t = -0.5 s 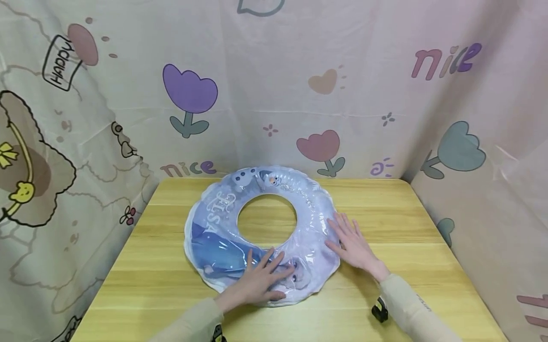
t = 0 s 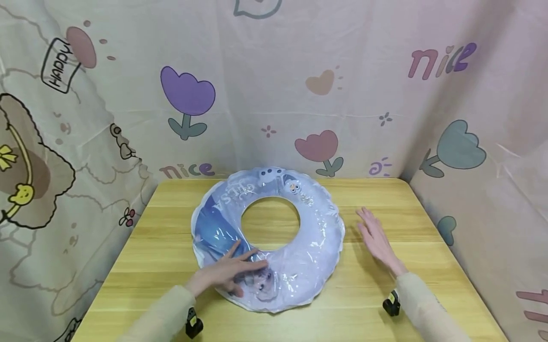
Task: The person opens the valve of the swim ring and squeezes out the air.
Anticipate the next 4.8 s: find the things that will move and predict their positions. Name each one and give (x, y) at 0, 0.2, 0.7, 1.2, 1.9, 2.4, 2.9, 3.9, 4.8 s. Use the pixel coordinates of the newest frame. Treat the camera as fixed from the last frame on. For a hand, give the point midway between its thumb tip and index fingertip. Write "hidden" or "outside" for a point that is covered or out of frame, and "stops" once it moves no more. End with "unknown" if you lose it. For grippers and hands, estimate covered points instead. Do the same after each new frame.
lavender Elsa swim ring: (267, 237) (264, 237) (265, 238) (270, 239) (273, 230) (276, 230) stops
left hand: (249, 283) (242, 273) (289, 298) (268, 301) (227, 251) (236, 232) (237, 228) (251, 246) (253, 251)
right hand: (352, 219) (345, 220) (330, 209) (324, 219) (318, 261) (311, 223) (311, 224) (304, 237) unknown

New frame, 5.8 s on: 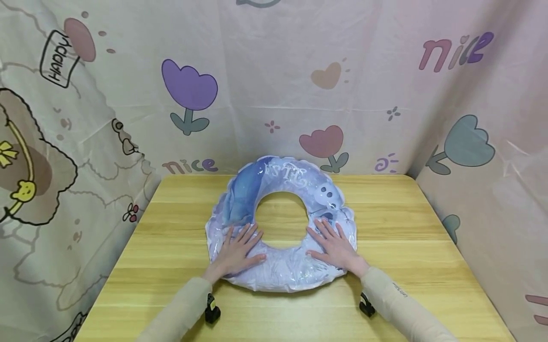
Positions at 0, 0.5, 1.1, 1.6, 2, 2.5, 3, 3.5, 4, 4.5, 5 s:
lavender Elsa swim ring: (282, 226) (282, 229) (282, 232) (282, 232) (281, 233) (281, 233) (282, 235) (283, 235) (283, 231) (280, 226) (291, 233)
left hand: (256, 246) (245, 209) (249, 204) (249, 205) (247, 202) (233, 217) (231, 221) (234, 238) (237, 242) (243, 245) (259, 250)
right hand: (304, 242) (311, 212) (306, 206) (306, 208) (308, 205) (315, 219) (317, 220) (314, 244) unknown

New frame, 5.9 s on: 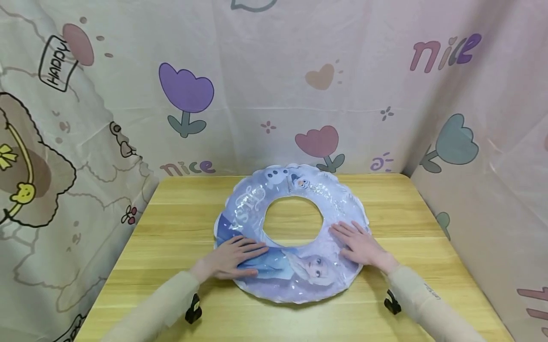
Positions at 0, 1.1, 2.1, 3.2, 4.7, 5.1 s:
lavender Elsa swim ring: (292, 232) (297, 232) (295, 225) (295, 222) (294, 221) (295, 216)
left hand: (255, 262) (264, 259) (265, 250) (253, 249) (254, 228) (258, 222)
right hand: (327, 243) (297, 258) (301, 257) (324, 247) (324, 234) (321, 223)

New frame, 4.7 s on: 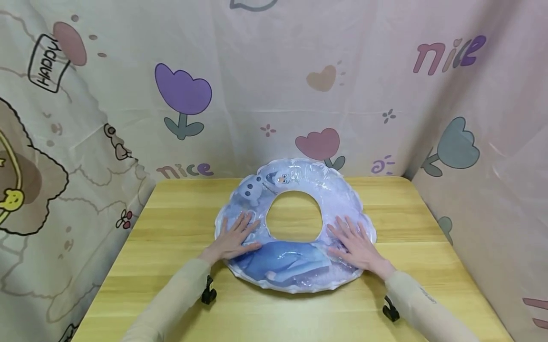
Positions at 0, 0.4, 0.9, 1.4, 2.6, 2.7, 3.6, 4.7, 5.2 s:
right hand: (325, 239) (321, 227) (321, 227) (321, 227) (321, 227) (321, 227) (321, 227) (317, 211) unknown

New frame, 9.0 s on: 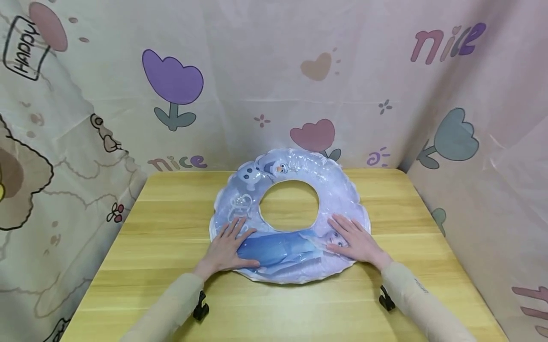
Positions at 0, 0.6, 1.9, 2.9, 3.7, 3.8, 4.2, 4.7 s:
lavender Elsa swim ring: (289, 216) (284, 218) (283, 215) (280, 214) (282, 218) (282, 218) (279, 218) (278, 224)
left hand: (250, 249) (254, 234) (249, 244) (239, 222) (210, 216) (206, 215) (231, 236) (227, 235)
right hand: (325, 236) (304, 252) (314, 230) (306, 239) (345, 225) (353, 221) (341, 223) (343, 224)

